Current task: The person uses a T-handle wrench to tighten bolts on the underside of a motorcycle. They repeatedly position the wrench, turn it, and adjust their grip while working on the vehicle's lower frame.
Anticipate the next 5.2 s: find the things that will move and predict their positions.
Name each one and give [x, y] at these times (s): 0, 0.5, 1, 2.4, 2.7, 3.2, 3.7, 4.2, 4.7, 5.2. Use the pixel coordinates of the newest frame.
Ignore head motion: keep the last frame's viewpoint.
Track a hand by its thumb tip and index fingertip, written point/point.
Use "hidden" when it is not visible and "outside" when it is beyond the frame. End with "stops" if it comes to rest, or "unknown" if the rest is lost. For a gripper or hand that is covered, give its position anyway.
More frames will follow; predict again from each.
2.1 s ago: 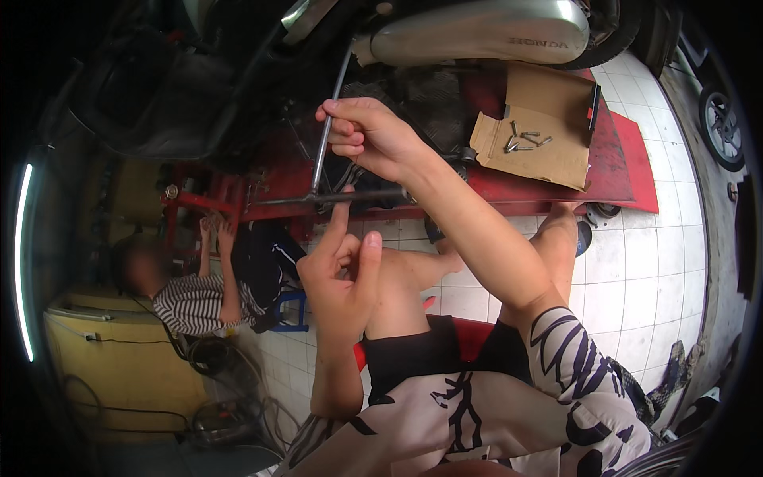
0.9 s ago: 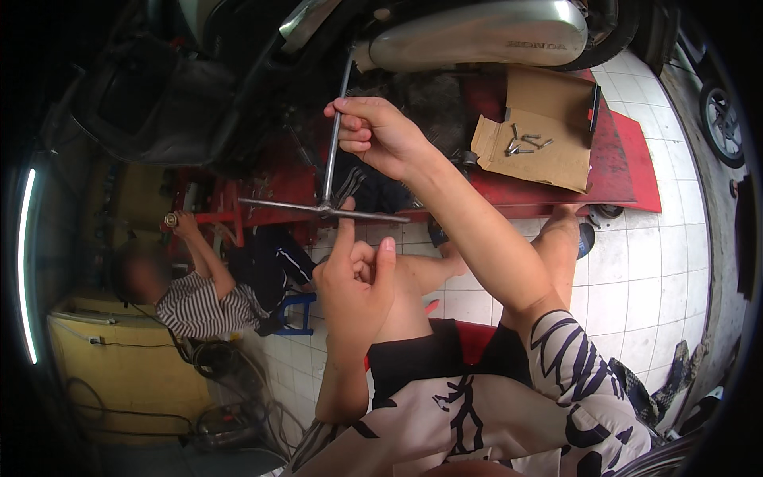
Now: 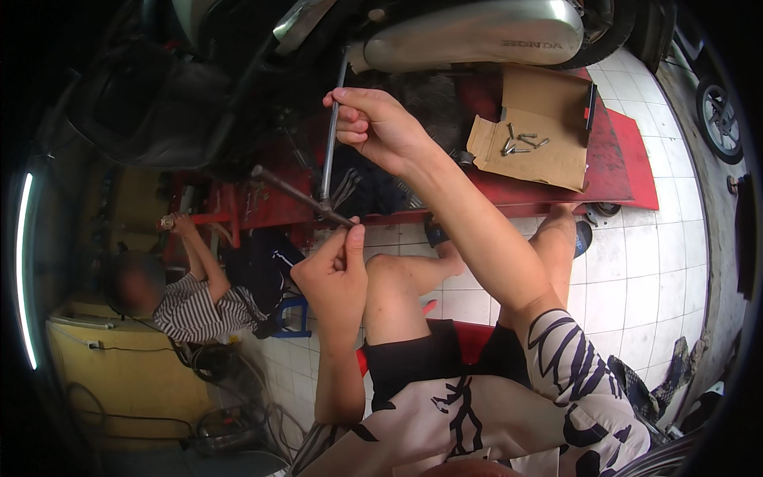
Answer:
metal T-handle socket wrench: [331, 134] [335, 135] [430, 147] [495, 181] [494, 181] [492, 182] [491, 181] [490, 180] [532, 171] [550, 184]
left hand: [358, 228]/[347, 212] [386, 245]/[365, 201] [348, 107]/[344, 99] [357, 38]/[354, 46] [359, 44]/[359, 51] [354, 40]/[354, 47] [356, 40]/[352, 46] [351, 36]/[345, 41] [491, 138]/[486, 141] [496, 253]/[511, 262]
right hand: [338, 93]/[329, 103] [343, 88]/[336, 99] [419, 137]/[431, 161] [488, 176]/[498, 200] [487, 176]/[497, 200] [485, 178]/[494, 202] [485, 178]/[494, 202] [483, 181]/[493, 202] [535, 156]/[533, 186] [549, 144]/[541, 158]

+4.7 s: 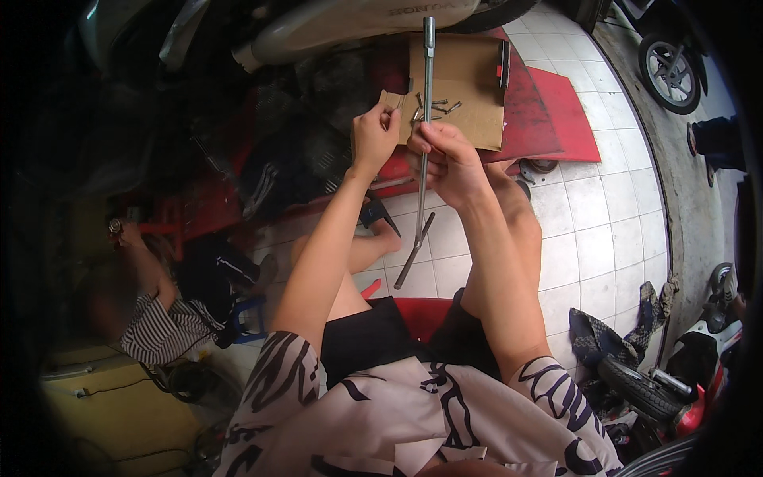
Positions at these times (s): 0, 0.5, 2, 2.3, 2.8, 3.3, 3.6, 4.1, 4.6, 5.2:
metal T-handle socket wrench: [426, 135] [453, 146] [381, 266] [347, 289] [387, 286] [419, 279] [443, 286] [430, 263] [390, 245] [384, 225]
left hand: [396, 110]/[392, 114] [399, 224]/[421, 231] [363, 254]/[383, 251] [311, 253]/[326, 243] [294, 263]/[299, 251] [313, 235]/[323, 226] [365, 246]/[375, 243] [391, 207]/[409, 204] [392, 247]/[404, 247] [395, 253]/[414, 244]
right hand: [426, 119]/[430, 149] [452, 106]/[443, 121] [403, 347]/[408, 346] [385, 353]/[387, 345] [518, 280]/[461, 291] [517, 315]/[494, 297] [500, 316]/[486, 306] [468, 324]/[456, 310] [411, 308]/[402, 295] [425, 297]/[412, 282]

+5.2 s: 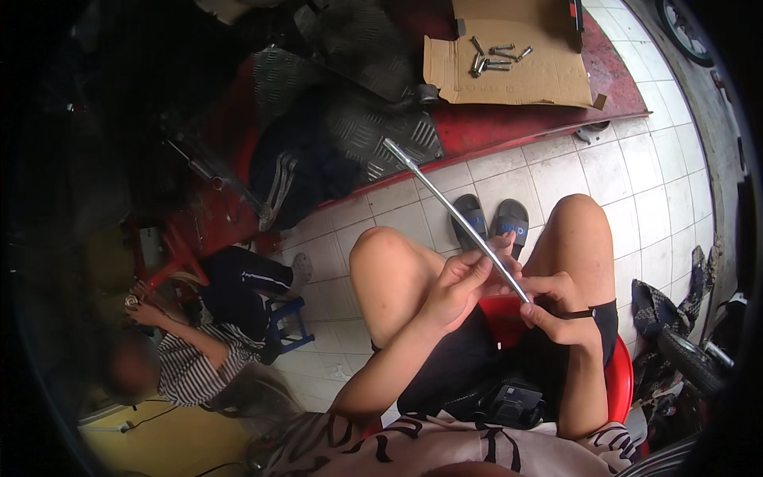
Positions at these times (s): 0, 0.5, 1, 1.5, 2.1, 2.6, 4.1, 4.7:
metal T-handle socket wrench: [461, 221] [451, 220] [535, 155] [528, 155] [515, 176] [493, 196] [358, 97] [339, 107]
small steel bolt: hidden hidden hidden hidden [416, 53] [385, 80] hidden [257, 15]
left hand: [483, 259]/[504, 243] [471, 258]/[491, 243] [468, 94]/[475, 86] [457, 65]/[455, 61] [420, 61]/[422, 57] [386, 84]/[392, 81] [283, 25]/[280, 13] [270, 36]/[262, 19]
right hand: [525, 311]/[507, 294] [512, 308]/[502, 288] [573, 267]/[546, 239] [579, 252]/[544, 223] [566, 274]/[545, 245] [548, 300]/[525, 267] [396, 184]/[384, 140] [402, 200]/[383, 152]

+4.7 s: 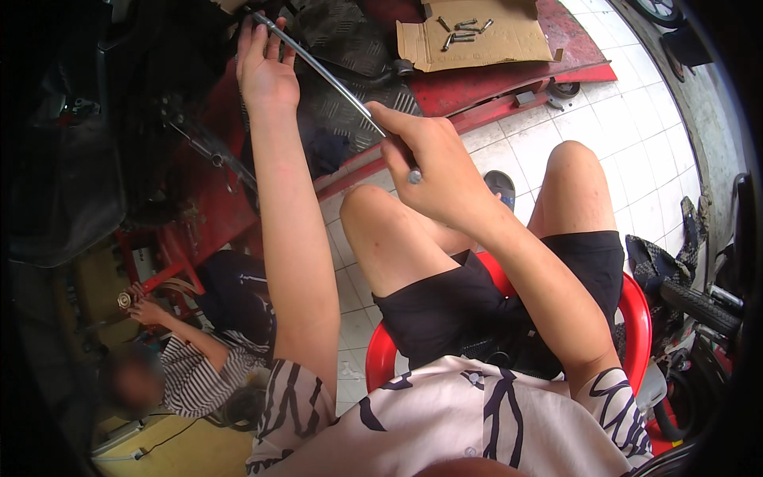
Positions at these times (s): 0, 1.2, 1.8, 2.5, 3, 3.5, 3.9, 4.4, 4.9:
metal T-handle socket wrench: [328, 79] [310, 71] [304, 76] [293, 82] [255, 100] [255, 92] [255, 93] [260, 82] [252, 89]
left hand: [260, 28]/[251, 15] [291, 73]/[314, 48] [303, 63]/[315, 61] [240, 110]/[245, 97] [326, 184]/[283, 149] [311, 193]/[267, 177] [352, 192]/[302, 155] [354, 187]/[298, 161] [289, 171]/[270, 144]
right hand: [393, 147]/[371, 108] [344, 109]/[317, 99] [403, 68]/[392, 86] [300, 103]/[327, 117] [262, 90]/[276, 104] [262, 91]/[272, 104] [264, 78]/[270, 88] [259, 62]/[265, 74] [263, 78]/[269, 89]

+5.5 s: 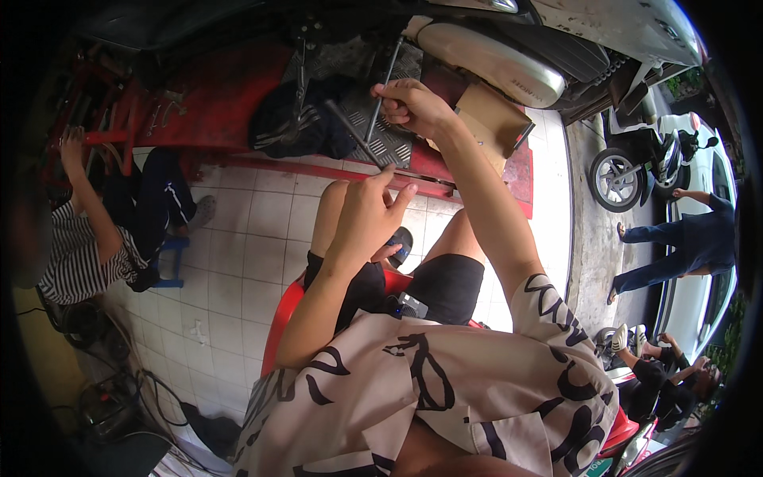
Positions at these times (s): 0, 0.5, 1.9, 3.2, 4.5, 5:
metal T-handle socket wrench: [381, 92] [387, 86] [391, 92] [397, 106] [478, 227] [494, 236]
small steel bolt: hidden hidden hidden hidden [476, 135] [501, 149]
left hand: [401, 183]/[380, 149] [388, 158]/[375, 121] [409, 183]/[409, 160] [409, 181]/[403, 151] [474, 147]/[478, 150] [496, 156]/[500, 161]
right hand: [376, 89]/[374, 99] [383, 85]/[380, 95] [390, 76]/[384, 85] [387, 116]/[374, 117] [482, 249]/[477, 226] [494, 259]/[492, 234]

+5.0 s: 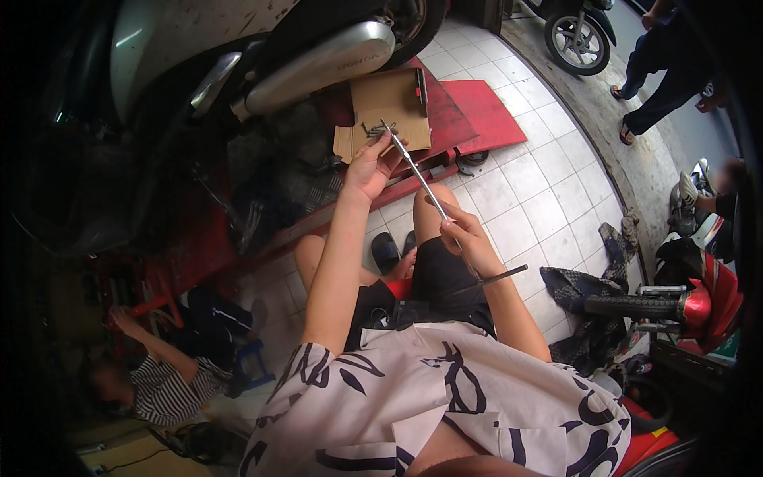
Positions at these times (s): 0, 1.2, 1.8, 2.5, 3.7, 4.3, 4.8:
metal T-handle socket wrench: [434, 200] [433, 92] [426, 80] [428, 72] [427, 57] [426, 59] [427, 65]
small steel bolt: [384, 124] [389, 25] [384, 24] hidden hidden hidden hidden
left hand: [384, 133]/[393, 133] [399, 42]/[402, 42] [392, 37]/[398, 37] [422, 72]/[429, 71] [432, 50]/[438, 51] [420, 44]/[425, 45] [420, 42]/[425, 44]
right hand: [442, 223]/[430, 200] [492, 133]/[453, 113] [475, 106]/[444, 93] [499, 112]/[505, 92] [464, 154]/[459, 105] [468, 146]/[476, 94] [467, 160]/[463, 124]

